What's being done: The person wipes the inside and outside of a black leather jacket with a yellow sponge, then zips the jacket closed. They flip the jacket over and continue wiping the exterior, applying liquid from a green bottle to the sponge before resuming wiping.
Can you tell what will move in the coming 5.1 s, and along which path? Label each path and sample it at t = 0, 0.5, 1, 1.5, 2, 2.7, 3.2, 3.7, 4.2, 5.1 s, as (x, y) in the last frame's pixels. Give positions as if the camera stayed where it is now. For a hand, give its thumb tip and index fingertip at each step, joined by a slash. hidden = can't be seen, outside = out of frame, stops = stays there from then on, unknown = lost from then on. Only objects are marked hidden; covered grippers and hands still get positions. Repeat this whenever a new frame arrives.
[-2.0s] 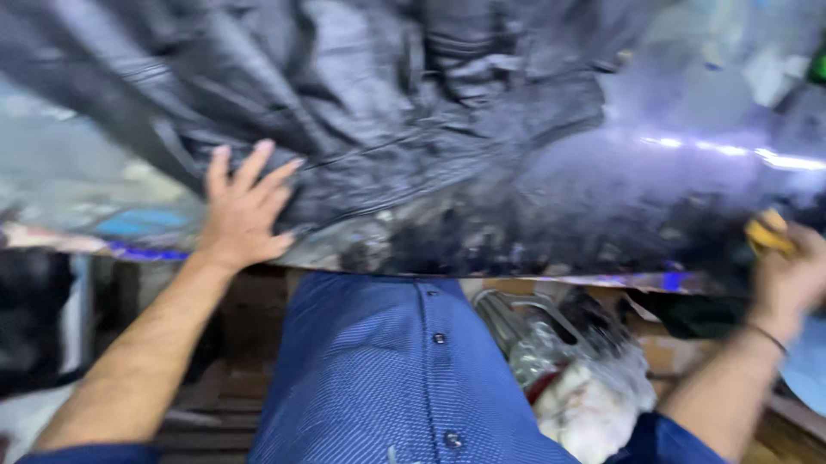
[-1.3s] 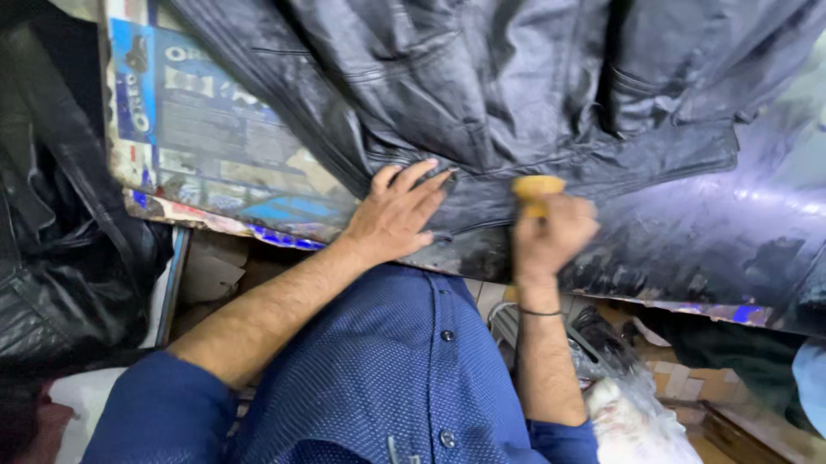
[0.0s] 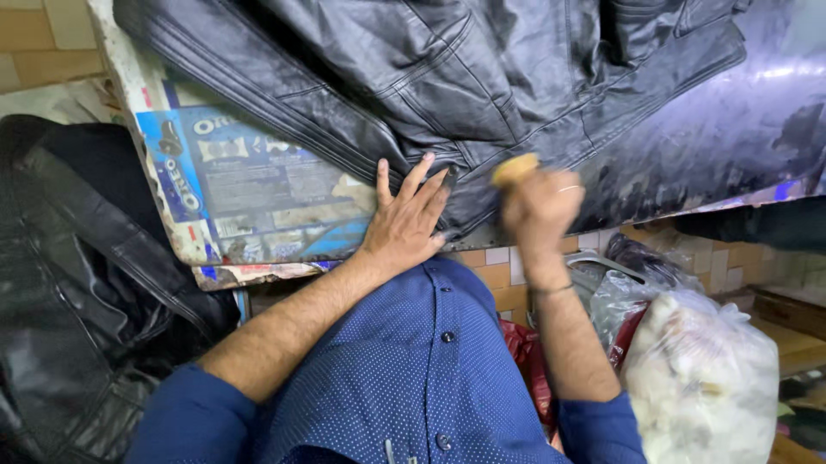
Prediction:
black leather jacket: (452, 84) (452, 84) (452, 84) (452, 84) (452, 84) (452, 84) (452, 84) (452, 84) (452, 84) outside
yellow sponge: (515, 170) (513, 158) (447, 202) (433, 210) (520, 222) (434, 200) (504, 181) (564, 128) (579, 168) (800, 62)
left hand: (444, 239)/(443, 188) (440, 234)/(444, 182) (403, 205)/(422, 175) (391, 207)/(412, 162) (394, 214)/(412, 180) (376, 222)/(393, 181) (405, 247)/(435, 221) (389, 240)/(414, 219) (378, 243)/(402, 224) (397, 230)/(402, 201)
right hand: (511, 193)/(511, 186) (505, 187)/(501, 176) (470, 217)/(459, 205) (447, 229)/(437, 211) (497, 241)/(493, 227) (441, 218)/(437, 207) (517, 193)/(517, 183) (557, 153)/(555, 142) (573, 176)/(572, 165) (771, 87)/(804, 66)

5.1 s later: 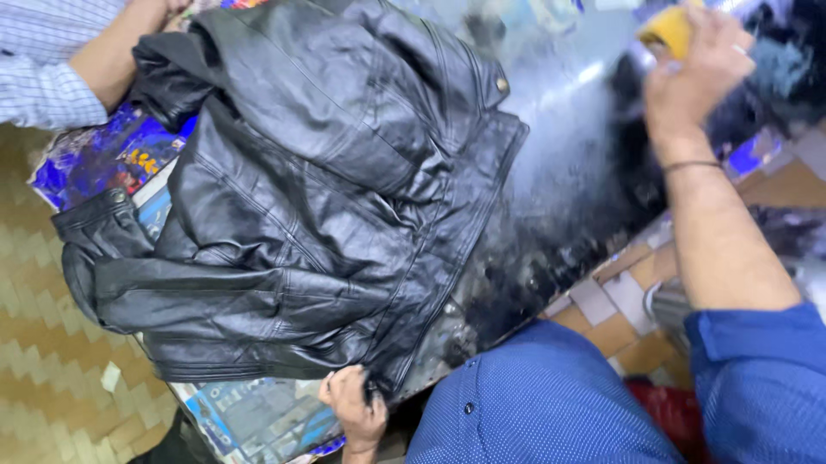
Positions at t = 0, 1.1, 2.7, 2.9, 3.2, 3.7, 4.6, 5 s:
black leather jacket: (303, 200) (283, 212) (242, 247) (227, 240) (148, 289) (241, 291) (242, 299) (276, 281)
left hand: (375, 390)/(363, 368) (323, 303)/(324, 314) (326, 359)/(319, 351) (191, 383)/(181, 387) (209, 372)/(202, 373) (405, 369)/(390, 338) (438, 331)/(427, 319) (454, 336)/(450, 318)
right hand: (653, 71)/(662, 40) (404, 128)/(429, 107) (464, 261)/(444, 250) (500, 130)/(492, 134) (502, 185)/(490, 163) (444, 315)/(416, 298) (447, 316)/(439, 293) (479, 309)/(475, 295)

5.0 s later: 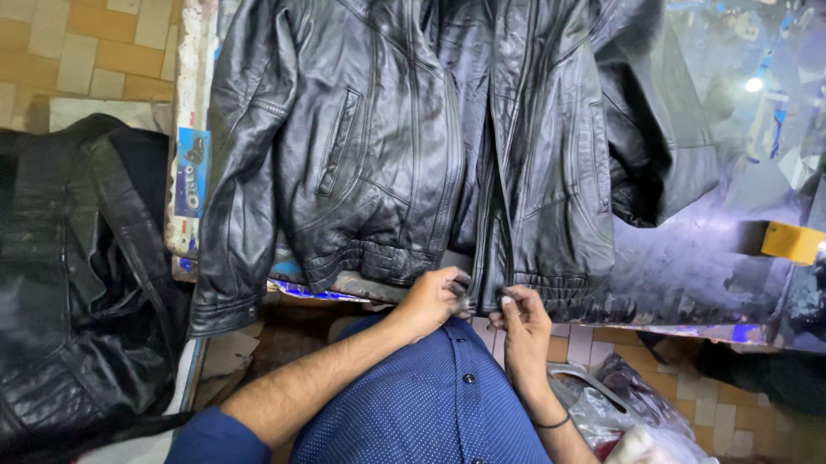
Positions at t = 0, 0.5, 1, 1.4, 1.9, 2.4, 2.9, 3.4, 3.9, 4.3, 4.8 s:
black leather jacket: (452, 142) (450, 148) (452, 149) (457, 147) (454, 143) (459, 149) (459, 148) (455, 157) stops
left hand: (468, 303)/(475, 287) (458, 312)/(465, 292) (470, 319)/(476, 284) (476, 318)/(476, 281) (450, 321)/(447, 285) (411, 291)/(411, 284) (467, 280)/(468, 267) (467, 300)/(466, 288) (467, 302)/(464, 291) (462, 310)/(458, 303) (463, 311)/(469, 307)
right hand: (506, 299)/(509, 287) (480, 324)/(487, 303) (478, 301)/(479, 292) (506, 295)/(492, 293) (470, 297)/(463, 294) (461, 306)/(460, 309) (484, 310)/(480, 303) (496, 307)/(496, 303) (491, 303)/(492, 301) (489, 301)/(485, 297) (483, 326)/(488, 311)

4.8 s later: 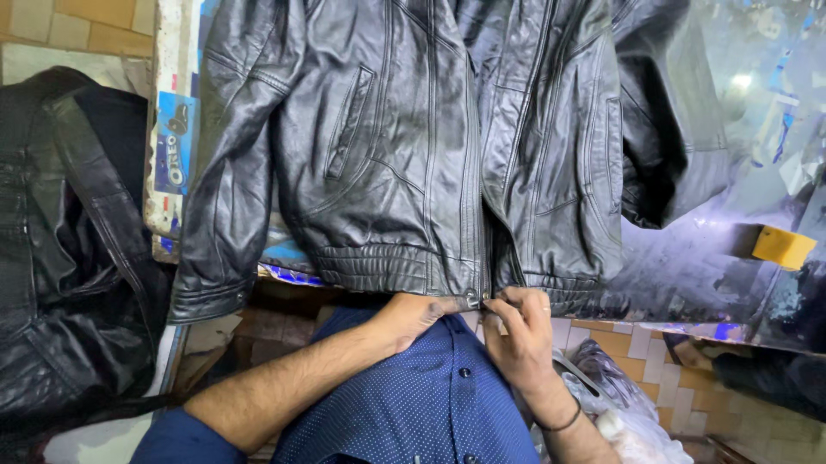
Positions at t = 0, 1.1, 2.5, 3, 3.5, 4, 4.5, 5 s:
black leather jacket: (454, 142) (427, 110) (400, 113) outside (584, 87) (517, 93) (511, 60) (497, 92)
left hand: (460, 303)/(465, 298) (419, 256)/(417, 241) (279, 94)/(254, 64) outside outside (270, 82)/(228, 45) (302, 129)/(257, 74) (605, 191)/(644, 172)
right hand: (482, 321)/(489, 307) outside (557, 131)/(553, 126) unknown

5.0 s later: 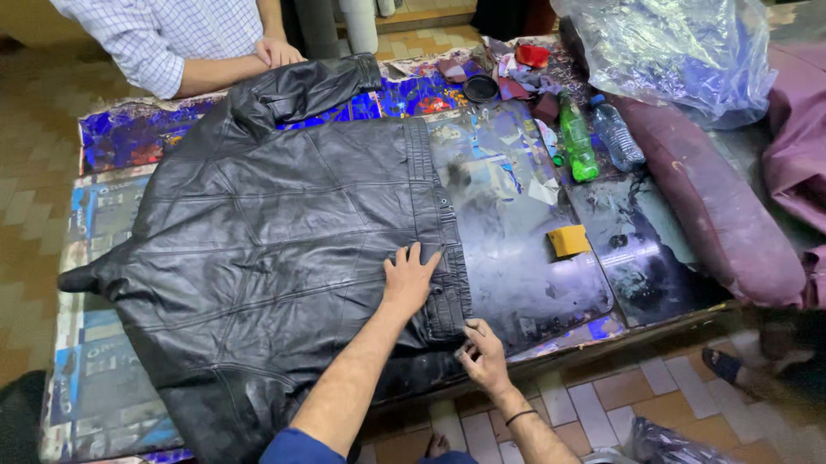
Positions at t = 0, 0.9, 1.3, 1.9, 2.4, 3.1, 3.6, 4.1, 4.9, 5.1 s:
black leather jacket: (290, 258) (297, 296) (302, 301) (289, 309) (271, 289) (285, 295) (307, 293) (331, 297) (315, 279) (326, 282)
left hand: (422, 280)/(437, 253) (421, 432)/(432, 420) (422, 461)/(434, 443) (353, 425)/(345, 386) (396, 335)/(406, 309) (436, 200)/(428, 205) (417, 173)/(413, 160) (404, 186)/(403, 175) (403, 196)/(404, 183) (404, 197)/(403, 184)
right hand: (460, 349)/(459, 328) (422, 176)/(424, 167) (428, 171)/(422, 168) (453, 337)/(450, 319) (457, 342)/(458, 324) (438, 408)/(436, 386) (429, 432)/(424, 411) outside (544, 411)/(533, 397) (589, 310)/(593, 295)

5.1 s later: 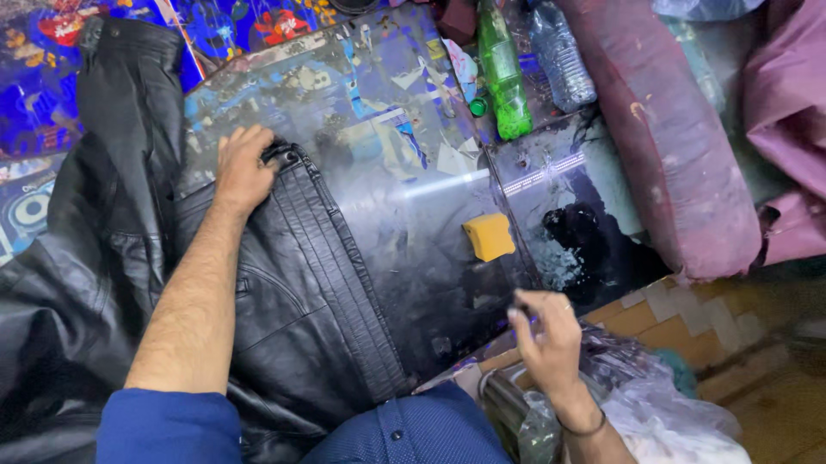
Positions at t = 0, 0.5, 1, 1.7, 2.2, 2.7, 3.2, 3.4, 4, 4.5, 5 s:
green plastic bottle: (502, 75) (502, 75) (616, 80) (630, 128) (615, 176) (603, 183) (601, 173) (604, 170) (612, 169) (614, 168) (618, 165)
left hand: (279, 165)/(272, 147) (292, 155)/(285, 133) (297, 151)/(291, 125) stops
right hand: (515, 312)/(520, 296) (489, 67)/(542, 9) (603, 87)/(637, 61) (611, 140)/(642, 107) (594, 168)/(625, 105) (589, 194)/(609, 151) (593, 193)/(606, 145) (593, 191)/(606, 143) (596, 189)/(606, 141) (597, 186)/(608, 137) (601, 182)/(611, 132)

